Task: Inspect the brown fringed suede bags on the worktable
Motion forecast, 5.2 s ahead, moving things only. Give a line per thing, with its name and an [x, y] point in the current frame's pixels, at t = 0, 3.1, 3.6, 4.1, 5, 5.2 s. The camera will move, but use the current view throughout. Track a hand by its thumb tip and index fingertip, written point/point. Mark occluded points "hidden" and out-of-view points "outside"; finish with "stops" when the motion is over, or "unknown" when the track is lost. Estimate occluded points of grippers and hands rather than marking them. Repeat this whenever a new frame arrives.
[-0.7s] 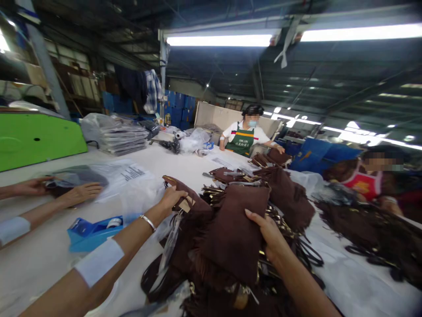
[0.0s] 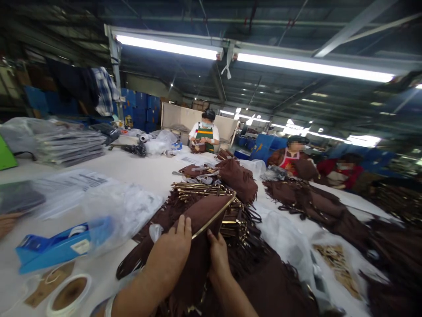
brown fringed suede bag: [200, 236] [256, 306] stops
right hand: [207, 230]/[207, 224] outside outside outside outside outside

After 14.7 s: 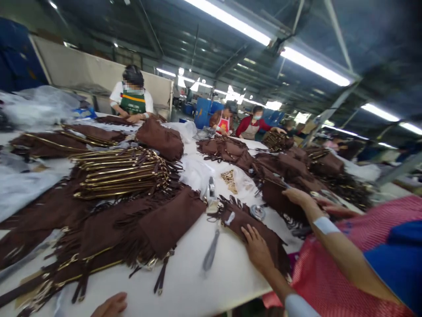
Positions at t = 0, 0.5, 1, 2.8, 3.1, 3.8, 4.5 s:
brown fringed suede bag: [168, 220] [168, 220] [168, 220] [168, 220] [168, 220] [160, 222] [162, 227]
right hand: [253, 244]/[245, 231] [251, 228]/[251, 234] [256, 226]/[258, 232] unknown

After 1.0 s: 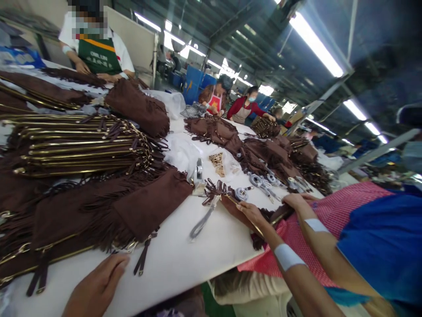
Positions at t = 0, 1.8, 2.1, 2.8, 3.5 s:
brown fringed suede bag: [148, 204] [148, 204] [148, 204] [137, 205] [140, 210]
brown fringed suede bag: [239, 211] hidden [234, 215] [231, 218] [231, 218]
left hand: [127, 261]/[130, 260] [208, 259]/[204, 260] [125, 248]/[134, 235] [95, 250]/[106, 250] [85, 256]/[92, 259]

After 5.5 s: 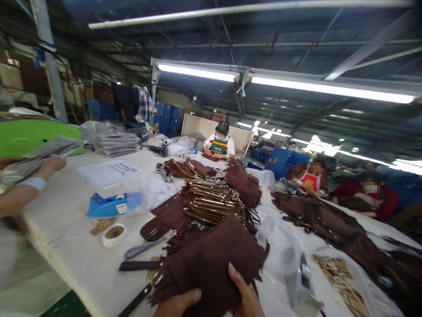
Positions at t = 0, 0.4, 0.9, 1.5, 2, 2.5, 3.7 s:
brown fringed suede bag: [214, 264] [208, 218] [205, 220] [207, 200] [206, 203] [206, 204] [223, 231]
right hand: [233, 264]/[233, 253] [218, 213]/[223, 207] [213, 212]/[218, 208] [212, 195]/[218, 190] [215, 195]/[220, 192] [216, 196]/[219, 194] [241, 224]/[241, 222]

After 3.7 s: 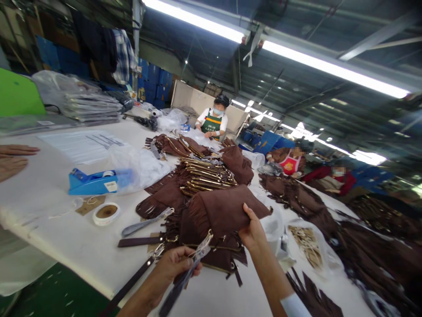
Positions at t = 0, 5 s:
brown fringed suede bag: [224, 211] [221, 242]
left hand: [197, 257]/[198, 259] [223, 270]/[220, 258]
right hand: [244, 206]/[243, 203] [271, 231]/[267, 238]

